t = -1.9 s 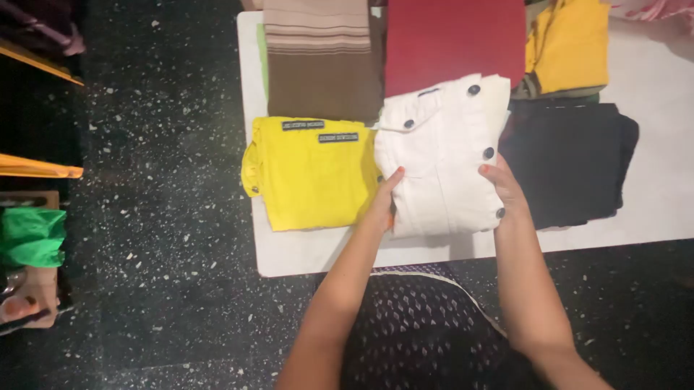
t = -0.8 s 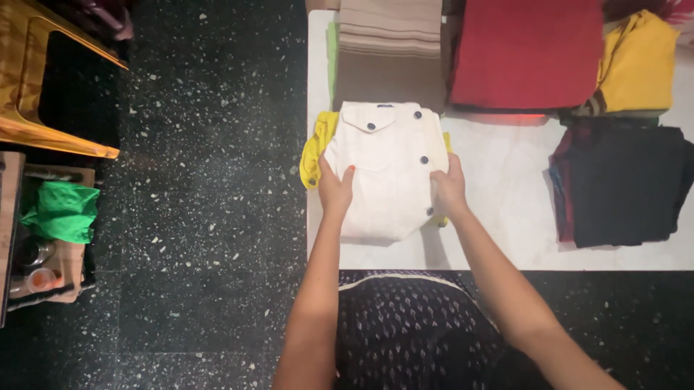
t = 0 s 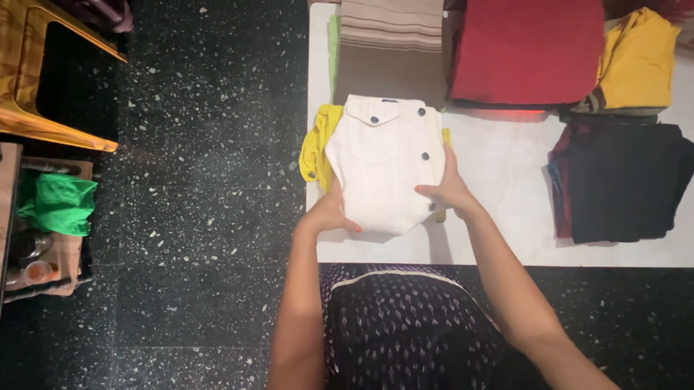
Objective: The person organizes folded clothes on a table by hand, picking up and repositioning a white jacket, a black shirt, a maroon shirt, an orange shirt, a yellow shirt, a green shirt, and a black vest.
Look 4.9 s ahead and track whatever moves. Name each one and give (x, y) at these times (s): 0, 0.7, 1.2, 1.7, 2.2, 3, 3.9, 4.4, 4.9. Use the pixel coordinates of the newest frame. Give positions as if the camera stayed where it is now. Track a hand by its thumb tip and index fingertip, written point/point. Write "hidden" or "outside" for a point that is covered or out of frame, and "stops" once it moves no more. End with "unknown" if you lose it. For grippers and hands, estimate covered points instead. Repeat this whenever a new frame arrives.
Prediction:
black buttoned vest: (626, 182) (626, 182) (626, 182) (626, 182) (626, 182) (626, 182) (627, 181) (632, 178) (608, 177)
left hand: (360, 230)/(335, 161) (357, 205)/(330, 185) (342, 194)/(351, 188) (362, 171)/(339, 139) (382, 170)/(378, 141) (383, 167)/(377, 140) (598, 202)/(558, 174) (633, 203)/(601, 176) (576, 202)/(556, 180)
right hand: (418, 189)/(447, 142) (393, 228)/(418, 173) (406, 203)/(389, 190) (386, 199)/(391, 162) (383, 171)/(392, 143) (395, 190)/(399, 153) (639, 191)/(680, 179) (635, 190)/(670, 179) (655, 189)/(648, 171)

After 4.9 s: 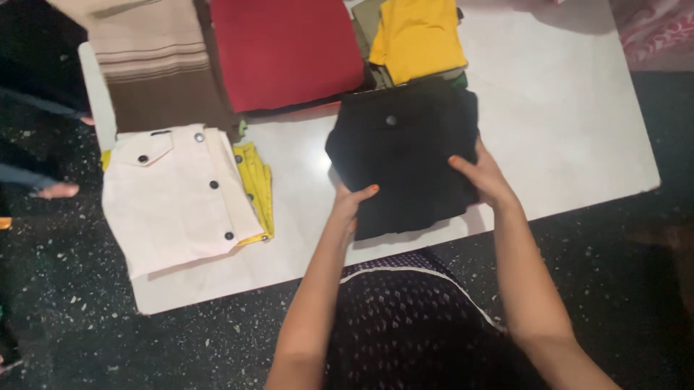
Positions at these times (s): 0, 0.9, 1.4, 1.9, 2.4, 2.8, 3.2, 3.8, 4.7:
black buttoned vest: (406, 157) (292, 183) (283, 181) (280, 175) (273, 174) (270, 174) (301, 162) stops
maroon and blue folded clothes: (436, 161) (436, 161) (436, 161) (436, 161) (436, 161) (436, 161) (436, 161) (432, 164) (417, 155)
left hand: (378, 190)/(369, 168) (290, 204)/(244, 189) (318, 210)/(297, 154) (322, 211)/(302, 153) (322, 210)/(303, 153) (324, 206)/(303, 150) (347, 187)/(333, 158) (415, 189)/(380, 163) (405, 176)/(353, 151)
right hand: (450, 158)/(459, 137) (352, 184)/(369, 156) (320, 197)/(323, 151) (318, 197)/(327, 145) (317, 196)/(327, 146) (317, 193)/(328, 142) (340, 182)/(341, 144) (450, 165)/(481, 142) (444, 161)/(448, 143)

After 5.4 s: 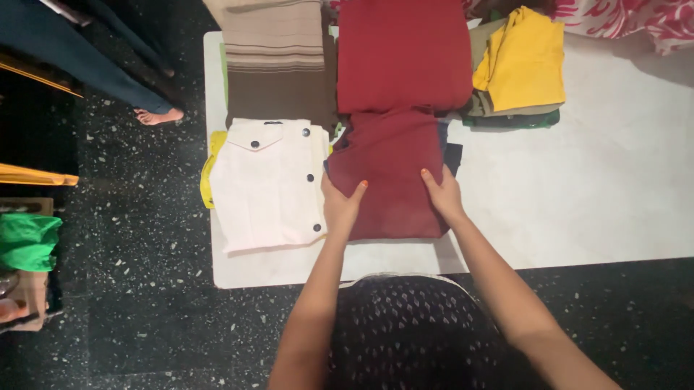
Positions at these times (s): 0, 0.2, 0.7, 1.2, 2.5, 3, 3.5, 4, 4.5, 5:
red folded garment: (403, 53) (403, 53) (403, 53) (403, 53) (405, 47) (401, 49) (408, 85) (484, 151) (510, 185) (510, 186)
left hand: (365, 184)/(326, 167) (368, 186)/(324, 171) (391, 175)/(389, 145) (391, 162)/(388, 131) (350, 70)/(343, 72) (356, 78)/(342, 73) (354, 127)/(359, 111) (437, 185)/(425, 158) (487, 213)/(458, 173) (515, 206)/(495, 170)
right hand: (422, 171)/(431, 163) (425, 174)/(449, 164) (395, 166)/(400, 139) (397, 155)/(400, 128) (455, 59)/(464, 61) (445, 72)/(443, 62) (463, 125)/(458, 98) (530, 190)/(520, 169) (541, 212)/(536, 194) (520, 184)/(552, 150)

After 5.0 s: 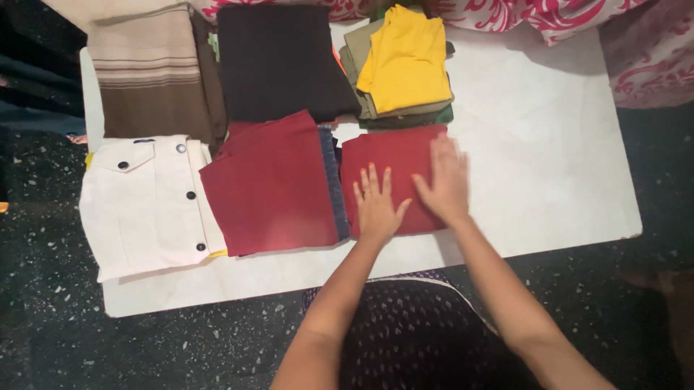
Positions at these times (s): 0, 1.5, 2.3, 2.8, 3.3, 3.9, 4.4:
red folded garment: (399, 182) (405, 174) (407, 161) (407, 161) (407, 161) (407, 161) hidden
plain black folded garment: (282, 63) (282, 63) (280, 58) (275, 55) (274, 59) (369, 126) (396, 167)
left hand: (410, 201)/(386, 167) (393, 182)/(386, 156) (257, 103)/(219, 95) (240, 75)/(246, 73) (236, 86)/(224, 66) (333, 161)/(307, 125) (354, 207)/(337, 180)
right hand: (412, 178)/(437, 142) (398, 164)/(405, 144) (312, 96)/(344, 60) (311, 64)/(320, 60) (322, 69)/(318, 68) (423, 150)/(414, 128) (444, 194)/(440, 157)

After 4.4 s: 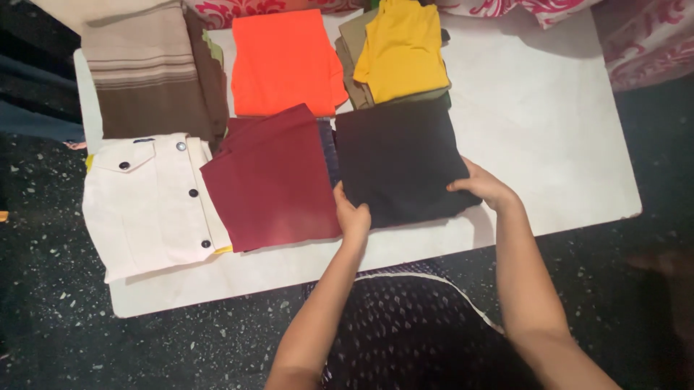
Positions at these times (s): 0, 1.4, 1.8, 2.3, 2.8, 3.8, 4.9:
plain black folded garment: (402, 164) (415, 170) (415, 170) (413, 165) (421, 159) stops
bright orange folded garment: (285, 64) (285, 64) (285, 64) (285, 64) (285, 64) (287, 58) (408, 151)
left hand: (363, 205)/(345, 179) (409, 177)/(400, 148) (409, 175)/(400, 146) (407, 170)/(397, 141) (364, 135)/(356, 118) (266, 61)/(245, 57) (393, 189)/(361, 159)
right hand: (451, 189)/(445, 153) (418, 169)/(428, 136) (418, 168)/(427, 138) (417, 162)/(425, 133) (369, 124)/(388, 97) (310, 67)/(314, 66) (451, 163)/(454, 138)

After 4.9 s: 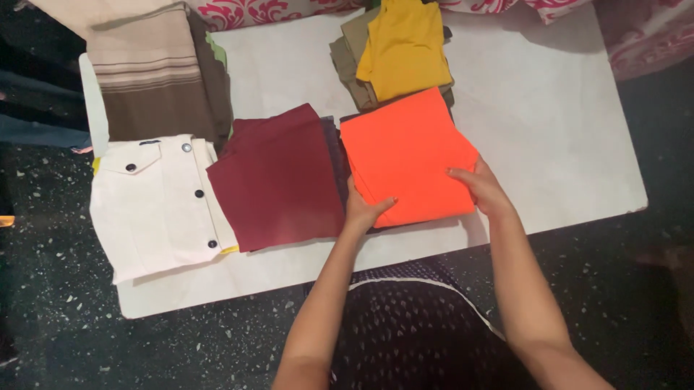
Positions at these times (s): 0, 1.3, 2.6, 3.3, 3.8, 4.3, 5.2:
maroon and blue folded clothes: (280, 180) (280, 180) (271, 187) (273, 184) (260, 184) (255, 172) (243, 59)
left hand: (394, 199)/(362, 170) (415, 171)/(409, 146) (296, 227)/(285, 194) (275, 237)/(275, 201) (265, 227)/(266, 202) (255, 220)/(259, 196) (244, 100)/(247, 73)
right hand: (450, 172)/(453, 147) (418, 166)/(425, 136) (298, 223)/(297, 192) (301, 233)/(280, 200) (297, 225)/(271, 200) (292, 216)/(266, 190) (279, 97)/(252, 67)

